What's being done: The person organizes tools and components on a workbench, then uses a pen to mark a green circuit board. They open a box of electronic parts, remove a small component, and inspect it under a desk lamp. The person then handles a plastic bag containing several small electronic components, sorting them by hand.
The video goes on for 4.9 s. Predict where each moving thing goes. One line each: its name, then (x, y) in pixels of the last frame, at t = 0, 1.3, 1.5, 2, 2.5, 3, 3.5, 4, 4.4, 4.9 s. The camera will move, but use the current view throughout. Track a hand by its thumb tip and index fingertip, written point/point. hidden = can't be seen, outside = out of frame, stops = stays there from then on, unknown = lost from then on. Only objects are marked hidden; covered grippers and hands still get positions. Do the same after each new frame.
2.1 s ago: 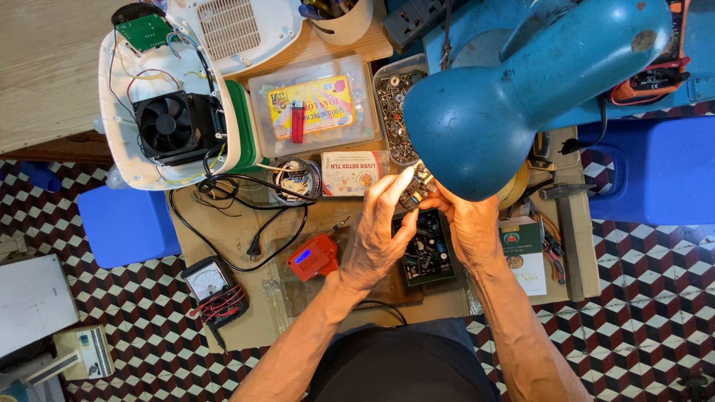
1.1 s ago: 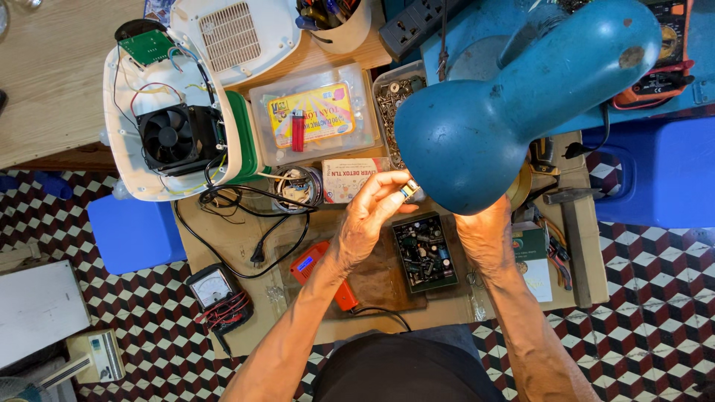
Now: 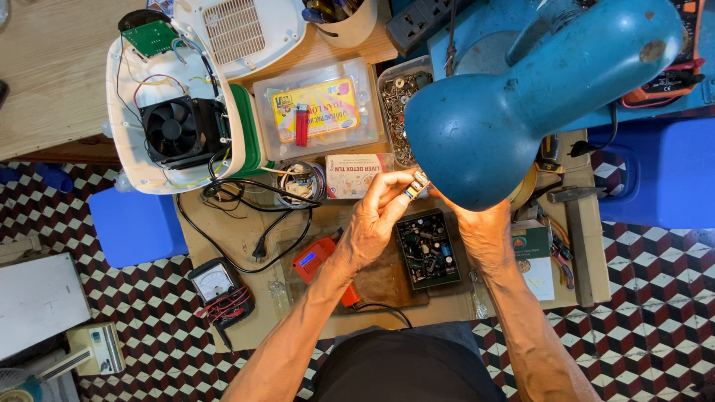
small green circuit board: (417, 186) (364, 264) (371, 260) (379, 251) (377, 253) (375, 272) stops
small black capacitor with silver top: hidden hidden hidden hidden hidden hidden hidden (448, 253) (452, 278) (450, 274)
thin metal pen-like tool: hidden (474, 294) (470, 304) (471, 313) (470, 307) hidden hidden hidden hidden hidden
left hand: (404, 197)/(411, 181) (349, 263)/(358, 257) (365, 256)/(366, 251) (381, 254)/(374, 248) (384, 258)/(379, 251) (423, 234)/(424, 221) (424, 240)/(421, 223) (450, 259)/(446, 247) (460, 293)/(454, 273) (441, 267)/(443, 262)
right hand: (437, 187)/(441, 172) (466, 319)/(470, 303) (463, 326)/(467, 308) (462, 345)/(469, 329) (468, 333)/(475, 318) (491, 324)/(495, 308) (495, 328)/(499, 312) (493, 304)/(484, 291) (470, 276)/(456, 265) (470, 274)/(457, 268)

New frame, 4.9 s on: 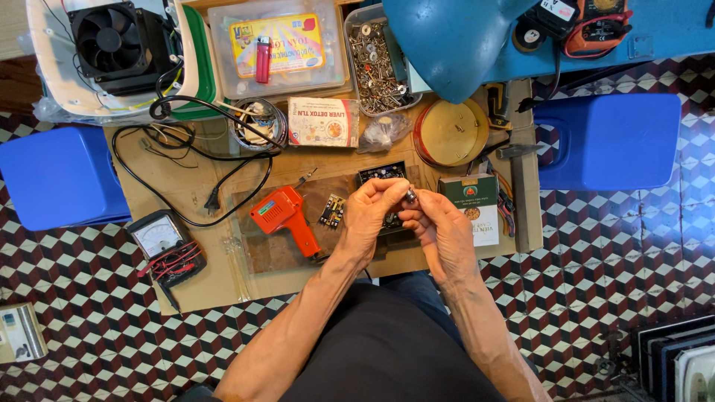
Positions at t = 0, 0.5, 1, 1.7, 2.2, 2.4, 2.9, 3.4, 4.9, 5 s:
clear plastic bag of components: (385, 131) (385, 131) (385, 131) (385, 131) (385, 131) (385, 131) (385, 131) (392, 145) (378, 246) (378, 239)
left hand: (401, 187)/(403, 186) (390, 185)/(400, 191) (369, 223)/(369, 217) (385, 222)/(377, 194) (369, 200)/(354, 180) (372, 208)/(359, 187) (373, 165)/(377, 145) (389, 145)/(386, 138) (383, 245)/(391, 219) (390, 231)/(398, 219)
right hand: (428, 197)/(416, 194) (416, 199)/(407, 186) (404, 215)/(406, 204) (415, 201)/(418, 191) (400, 200)/(400, 190) (389, 190)/(388, 172) (399, 196)/(406, 175) (417, 185)/(412, 175) (400, 235)/(396, 223) (404, 234)/(403, 221)

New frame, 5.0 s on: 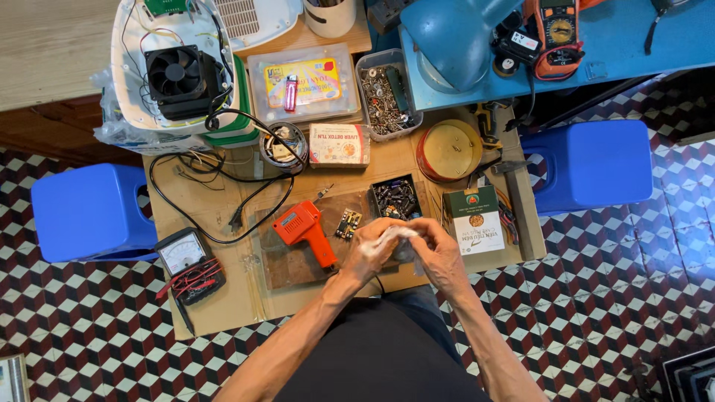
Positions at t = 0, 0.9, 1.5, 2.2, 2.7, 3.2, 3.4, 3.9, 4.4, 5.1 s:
clear plastic bag of components: (391, 241) (417, 220) (416, 216) (423, 212) (414, 211) (412, 213) (416, 210) (405, 212) (408, 212) (413, 205)
left hand: (401, 236)/(407, 226) (404, 217)/(404, 213) (404, 214)/(403, 208) (409, 226)/(407, 218) (397, 229)/(394, 220) (367, 209)/(379, 202) (374, 211)/(385, 201) (365, 196)/(371, 184) (371, 205)/(377, 179) (372, 206)/(380, 181)
right hand: (413, 239)/(411, 228) (422, 225)/(424, 217) (430, 216)/(434, 217) (429, 217)/(431, 214) (437, 210)/(438, 213) (453, 223)/(446, 229) (459, 222)/(459, 214) (404, 225)/(405, 217) (404, 213)/(403, 214) (425, 203)/(408, 198)

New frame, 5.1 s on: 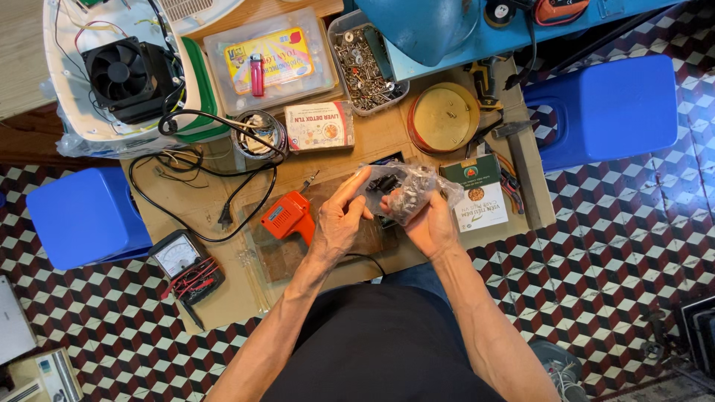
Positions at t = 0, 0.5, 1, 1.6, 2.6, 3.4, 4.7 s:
small clear pouch of dark parts: (407, 197) (406, 198) (400, 204) (390, 203) (362, 237) stops
left hand: (361, 199)/(367, 170) (363, 200)/(370, 172) (388, 206)/(382, 206) (377, 205)/(372, 206) (364, 202)/(364, 156) (361, 202)/(362, 150) (364, 196)/(358, 149)
right hand: (422, 186)/(403, 182) (435, 178)/(405, 174) (417, 183)/(400, 187) (397, 204)/(400, 194) (373, 229)/(368, 230) (376, 194)/(384, 179) (418, 177)/(396, 180)

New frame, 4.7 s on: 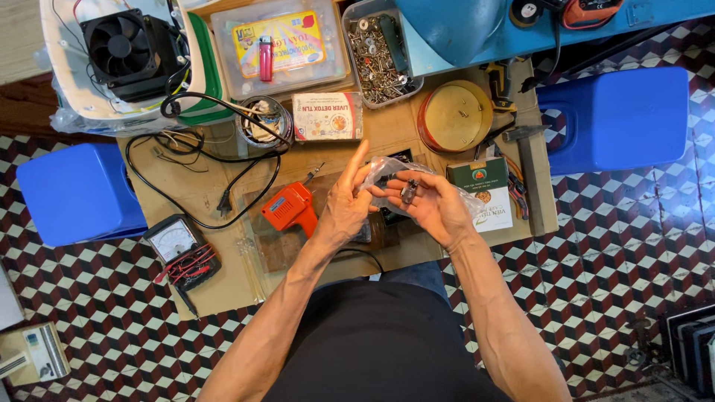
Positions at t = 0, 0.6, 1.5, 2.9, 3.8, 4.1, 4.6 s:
left hand: (365, 190)/(363, 140) (365, 198)/(360, 153) (367, 201)/(363, 156) (417, 214)/(409, 193) (392, 193)/(393, 178) (402, 193)/(402, 175) (402, 192)/(406, 183)
right hand: (424, 173)/(399, 175) (422, 181)/(404, 173) (414, 187)/(406, 178) (433, 183)/(420, 176) (430, 185)/(418, 178) (422, 188)/(417, 181) (423, 187)/(413, 186)

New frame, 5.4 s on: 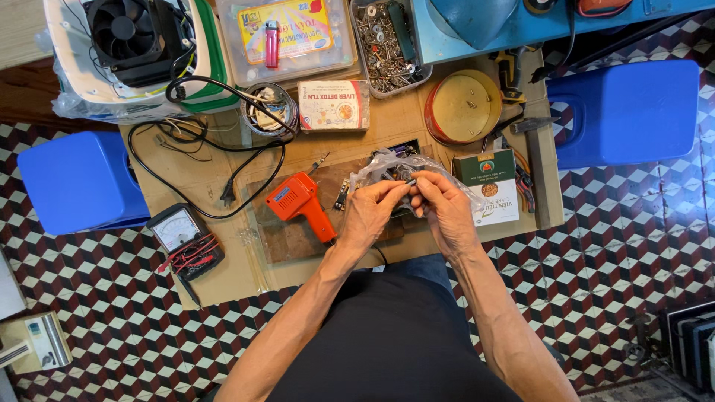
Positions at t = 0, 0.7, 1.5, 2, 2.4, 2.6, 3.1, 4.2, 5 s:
clear plastic bag of components: (407, 174) (407, 174) (407, 174) (415, 184) (419, 190) (417, 186) (413, 184) (408, 170) (420, 169)
left hand: (402, 188)/(406, 182) (402, 188)/(405, 181) (405, 190)/(405, 177) (385, 189)/(375, 187) (381, 197)/(386, 192) (384, 191)/(390, 185) (375, 179)/(379, 177) (365, 157)/(364, 162) (370, 153)/(371, 153)
right hand: (425, 182)/(414, 176) (425, 181)/(417, 181) (425, 180)/(418, 181) (426, 183)/(426, 183) (420, 203)/(426, 203) (411, 201)/(422, 197) (411, 187)/(417, 180) (378, 161)/(377, 143) (416, 179)/(418, 160)

